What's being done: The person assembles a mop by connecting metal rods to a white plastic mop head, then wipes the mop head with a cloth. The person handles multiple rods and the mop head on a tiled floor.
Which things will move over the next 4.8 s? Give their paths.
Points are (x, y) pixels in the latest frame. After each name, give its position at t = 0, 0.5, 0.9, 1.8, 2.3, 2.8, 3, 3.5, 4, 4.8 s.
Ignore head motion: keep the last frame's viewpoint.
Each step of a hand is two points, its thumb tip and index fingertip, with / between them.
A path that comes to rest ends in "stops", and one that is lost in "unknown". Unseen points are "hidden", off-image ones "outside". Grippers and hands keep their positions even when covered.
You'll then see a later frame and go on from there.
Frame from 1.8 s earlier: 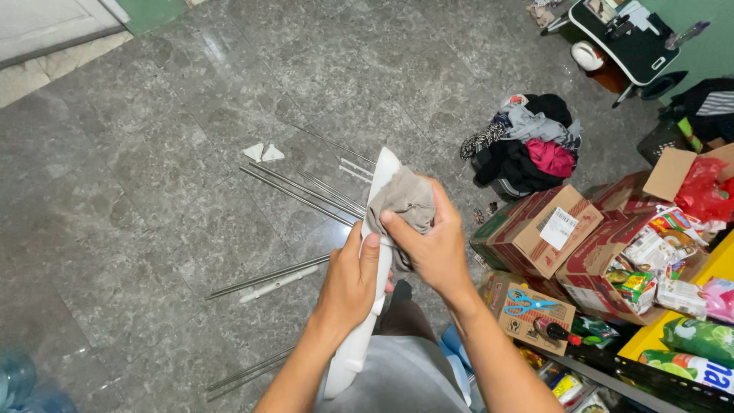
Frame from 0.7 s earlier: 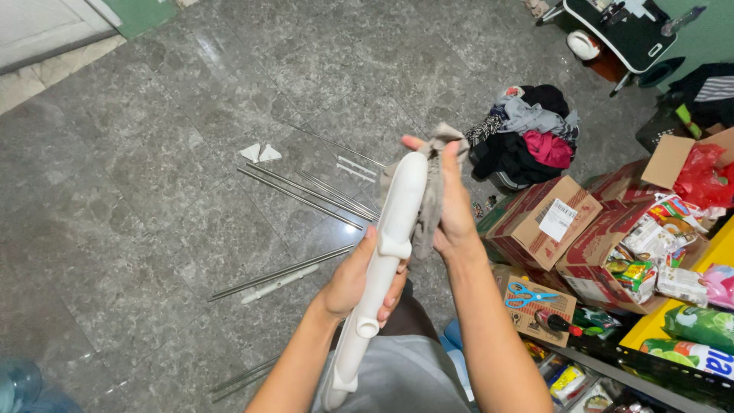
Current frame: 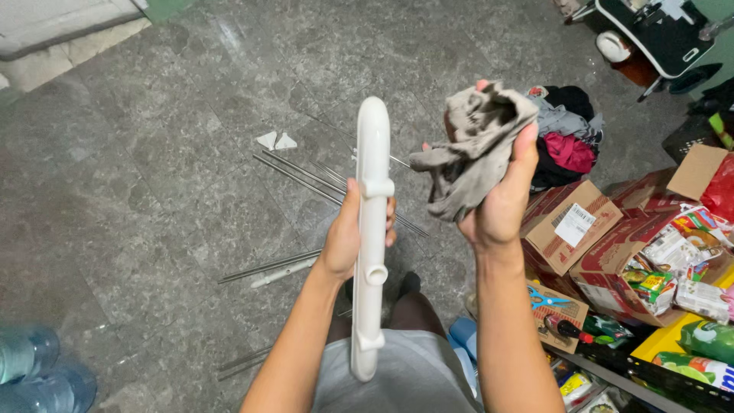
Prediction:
long white plastic mop head: (372, 241) (323, 184) (324, 192) (241, 181) (264, 212) (252, 219) (224, 202) (224, 193) (187, 157) (204, 176)
grey cloth: (476, 147) (387, 238) (354, 216) (324, 230) (364, 246) (380, 246) (403, 214) (343, 227) (327, 165) (341, 179)
left hand: (353, 184)/(396, 204) (281, 140)/(318, 122) (280, 161)/(309, 138) (145, 162)/(217, 136) (155, 220)/(226, 169) (224, 230)/(306, 221) (189, 214)/(282, 217) (187, 221)/(265, 199) (153, 191)/(215, 154) (169, 185)/(221, 165)
right hand: (522, 133)/(481, 97) (377, 256)/(370, 250) (338, 225)/(346, 196) (300, 260)/(309, 215) (359, 270)/(334, 220) (384, 265)/(357, 222) (412, 228)/(396, 179) (336, 227)/(347, 214) (320, 192)/(331, 152) (332, 174)/(324, 159)

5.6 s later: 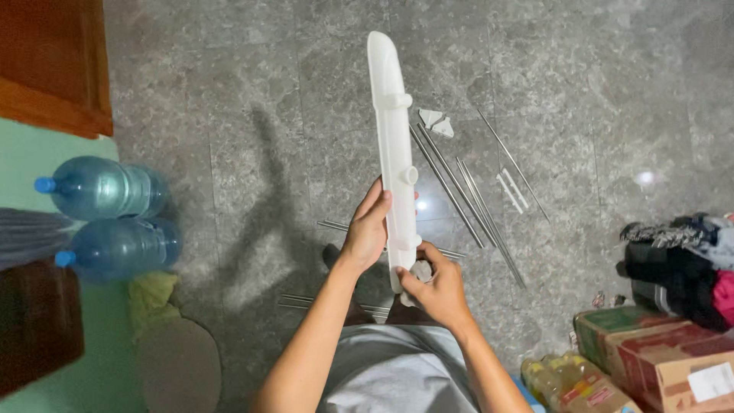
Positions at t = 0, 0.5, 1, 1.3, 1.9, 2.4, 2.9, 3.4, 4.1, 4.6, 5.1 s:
long white plastic mop head: (396, 166) (390, 143) (425, 122) (383, 78) (367, 150) (376, 184) (373, 172) stops
long white plastic mop head: (390, 246) (390, 246) (390, 246) (390, 246) (390, 246) (390, 246) (384, 233) (379, 225) (280, 247) (248, 278) (195, 310)
grey cloth: (417, 276) (411, 281) (432, 167) (357, 191) (283, 196) (322, 241) (342, 243) (317, 249) (275, 363) (223, 308) (177, 313)
left hand: (387, 193)/(393, 172) (371, 149)/(406, 168) (407, 128)/(417, 101) (380, 89)/(380, 84) (349, 169)/(364, 142) (351, 187)/(366, 179) (355, 176)/(366, 167) (330, 197)/(336, 193) (316, 224)/(335, 251) (289, 239)/(303, 276) (239, 268)/(264, 300)
right hand: (398, 271)/(406, 250) (427, 242)/(415, 237) (425, 162)/(436, 136) (343, 183)/(367, 166) (306, 188)/(308, 181) (336, 242)/(336, 248) (356, 242)/(356, 252) (333, 239)/(333, 247) outside/(319, 387) (206, 290)/(226, 300) (180, 298)/(187, 312)

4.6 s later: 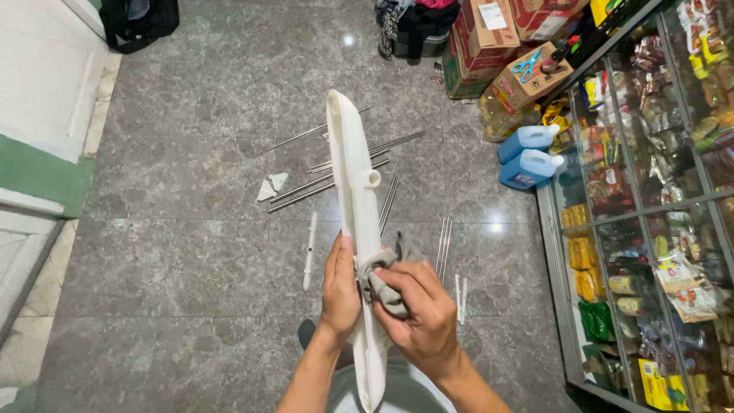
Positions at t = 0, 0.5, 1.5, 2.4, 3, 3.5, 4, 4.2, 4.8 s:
long white plastic mop head: (365, 247) (378, 259) (393, 260) (417, 264) (415, 276) (420, 282) (412, 283) (418, 279) (424, 282)
grey cloth: (388, 279) (384, 297) (414, 261) (452, 246) (524, 199) (455, 206) (451, 207) (461, 205) (468, 202)
left hand: (347, 245)/(378, 243) (360, 267)/(389, 261) (367, 258)/(391, 233) (404, 258)/(422, 265) (401, 260)/(424, 266) (437, 293)/(425, 285) (429, 282)/(421, 280) (433, 283)/(422, 283) (438, 291)/(426, 290)
right hand: (375, 298)/(380, 270) (376, 304)/(381, 280) (393, 281)/(426, 229) (439, 230)/(453, 211) (586, 206)/(537, 158) (466, 181)/(450, 182) (427, 236)/(455, 187) (431, 226)/(464, 192) (446, 205)/(466, 184)

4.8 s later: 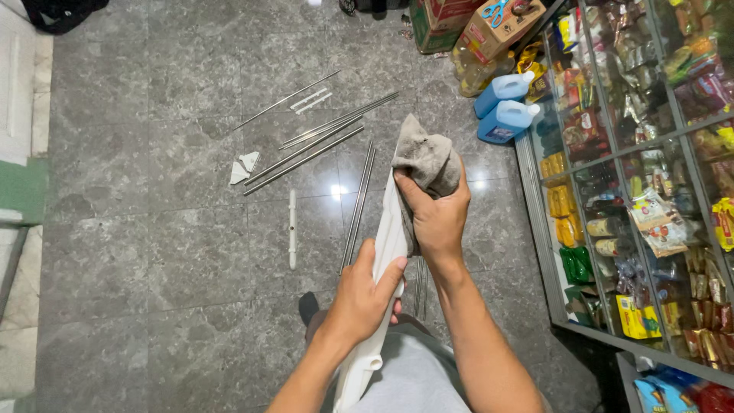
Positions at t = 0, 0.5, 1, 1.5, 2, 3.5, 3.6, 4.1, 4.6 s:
long white plastic mop head: (388, 255) (381, 259) (393, 267) (389, 270) (385, 246) (357, 248) (338, 227) (349, 215) (360, 253)
grey cloth: (427, 164) (439, 189) (434, 187) (459, 192) (411, 229) (380, 210) (378, 236) (369, 254) (370, 201)
left hand: (403, 262)/(392, 262) (395, 257)/(396, 259) (405, 284)/(391, 274) (367, 257)/(401, 251) (368, 242)/(383, 217) (339, 239)/(357, 226) (324, 226)/(347, 219) (327, 222)/(353, 207) (347, 254)/(363, 236)
right hand: (403, 170)/(422, 145) (450, 180)/(439, 147) (439, 145)/(427, 145) (485, 166)/(444, 152) (385, 241)/(413, 191) (366, 234)/(383, 190) (369, 249)/(373, 215) (357, 294)/(378, 242) (354, 212)/(380, 193)

